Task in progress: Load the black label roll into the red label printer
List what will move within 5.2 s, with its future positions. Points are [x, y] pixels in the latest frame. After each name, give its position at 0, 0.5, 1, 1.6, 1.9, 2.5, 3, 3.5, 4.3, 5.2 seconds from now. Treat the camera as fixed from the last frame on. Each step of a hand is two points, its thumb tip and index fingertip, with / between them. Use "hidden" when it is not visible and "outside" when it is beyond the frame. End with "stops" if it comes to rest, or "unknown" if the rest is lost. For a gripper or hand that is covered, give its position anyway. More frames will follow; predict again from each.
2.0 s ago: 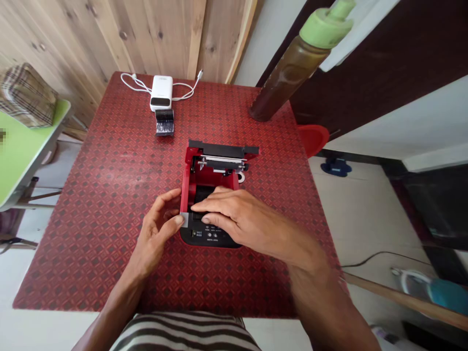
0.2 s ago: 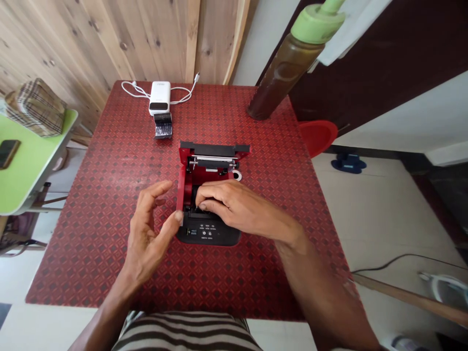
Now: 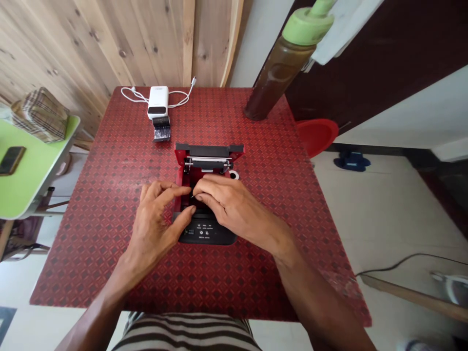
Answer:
black label roll with white core: [199, 196] [203, 197] [204, 199] [202, 200] hidden hidden hidden hidden [198, 186] [194, 197]
left hand: [191, 205]/[192, 193] [193, 202]/[194, 205] [194, 208]/[193, 208] [186, 147]/[190, 164] [190, 191]/[176, 163] [192, 201]/[185, 177] [181, 214]/[179, 188] stops
right hand: [197, 192]/[195, 206] [207, 199]/[207, 210] [211, 211]/[204, 222] [219, 220]/[204, 224] [220, 222]/[206, 223] [212, 221]/[209, 206] [236, 230]/[244, 209] [228, 237]/[236, 216] [222, 196]/[205, 187] [205, 194]/[199, 195]

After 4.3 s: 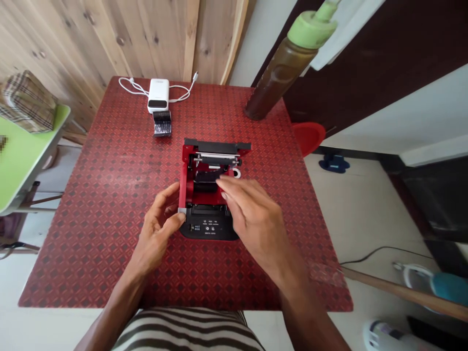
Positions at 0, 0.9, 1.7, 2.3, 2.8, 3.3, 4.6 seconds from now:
black label roll with white core: [208, 182] [200, 193] [285, 191] [243, 222] [243, 220] [243, 220] hidden
black label roll with white core: [236, 175] [236, 175] [236, 175] [236, 175] [238, 175] hidden [200, 192]
right hand: [229, 192]/[212, 184] [209, 191]/[203, 192] [270, 192]/[283, 189] [239, 228]/[231, 218] [230, 182]/[230, 171] unknown

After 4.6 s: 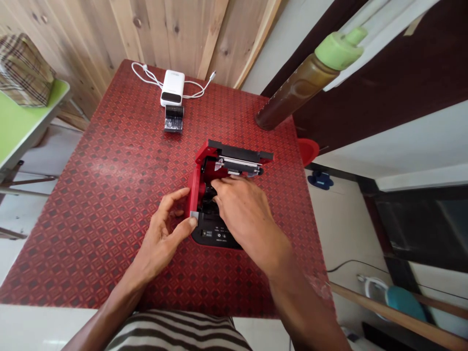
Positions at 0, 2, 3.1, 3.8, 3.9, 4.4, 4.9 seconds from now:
black label roll with white core: [211, 196] hidden [220, 209] hidden hidden hidden hidden
left hand: [197, 215]/[192, 192] [198, 214]/[192, 191] [215, 172]/[209, 171] [212, 202]/[201, 173] [211, 202]/[201, 174] [197, 214]/[193, 187] [196, 213]/[194, 188]

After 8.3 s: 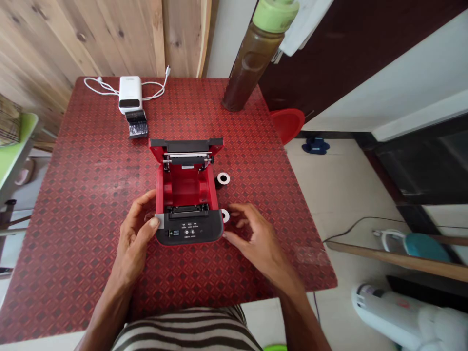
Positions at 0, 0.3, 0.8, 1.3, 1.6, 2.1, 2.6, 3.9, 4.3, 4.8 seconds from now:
red and black label printer: [188, 195] [189, 195] [190, 195] [186, 195] [187, 195] [187, 196] [188, 196] [180, 198] [180, 200] [189, 199]
black label roll with white core: [224, 216] [235, 214] [186, 195] [179, 192] [181, 193] [177, 194] [177, 194] [177, 199] [177, 208] hidden
left hand: [156, 215]/[156, 192] [156, 215]/[157, 192] [160, 215]/[161, 193] [160, 214]/[161, 193] [161, 215]/[161, 192] [160, 215]/[161, 194] [160, 214]/[161, 193] [157, 159]/[160, 139] [156, 173]/[161, 186] [166, 199]/[155, 177]
right hand: [227, 227]/[226, 209] [229, 219]/[231, 208] [200, 200]/[185, 192] [194, 192]/[182, 192] [191, 189]/[184, 194] [196, 201]/[182, 206] [185, 201]/[191, 219] [191, 203]/[176, 205] [189, 212]/[178, 212] [190, 221]/[179, 218]

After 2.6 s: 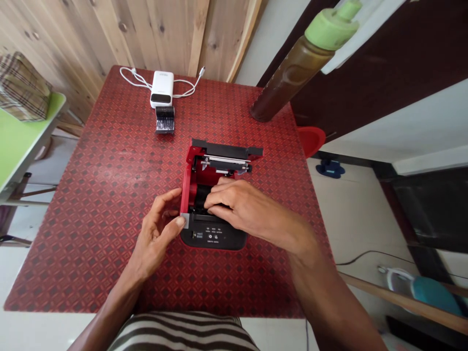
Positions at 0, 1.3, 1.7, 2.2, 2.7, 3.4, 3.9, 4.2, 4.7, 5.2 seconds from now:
black label roll with white core: [205, 196] [203, 200] [206, 210] hidden hidden hidden hidden hidden [208, 199] [200, 194]
left hand: [186, 213]/[184, 191] [200, 158]/[202, 138] [195, 172]/[195, 186] [194, 199]/[182, 174] [195, 199]/[189, 176] [185, 214]/[183, 189] [181, 214]/[179, 189] [184, 212]/[181, 189] [183, 213]/[181, 189] [174, 213]/[180, 191]
right hand: [208, 203]/[213, 222] [216, 206]/[199, 206] [217, 216]/[204, 214] [215, 226]/[205, 220] [217, 225]/[225, 206] [220, 247]/[244, 216] [219, 246]/[242, 216] [219, 246]/[240, 217] [222, 249]/[242, 215] [208, 192]/[199, 196]

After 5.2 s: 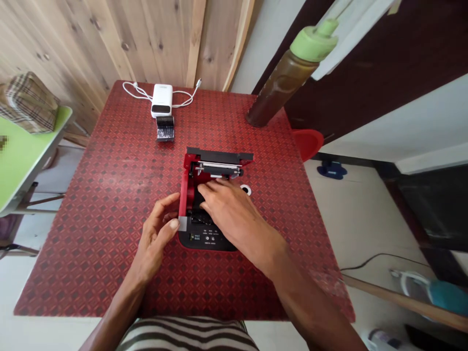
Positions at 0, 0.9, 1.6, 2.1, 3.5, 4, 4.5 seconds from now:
black label roll with white core: [200, 198] [201, 195] [243, 239] [242, 244] stops
black label roll with white core: [246, 190] [246, 190] [246, 190] [246, 190] [206, 201] [202, 198] [203, 198]
right hand: [207, 196]/[199, 199] [206, 197]/[199, 200] [243, 242]/[241, 234] [250, 247]/[249, 224] [214, 204]/[201, 198] [211, 197]/[202, 202] [217, 194]/[194, 193]

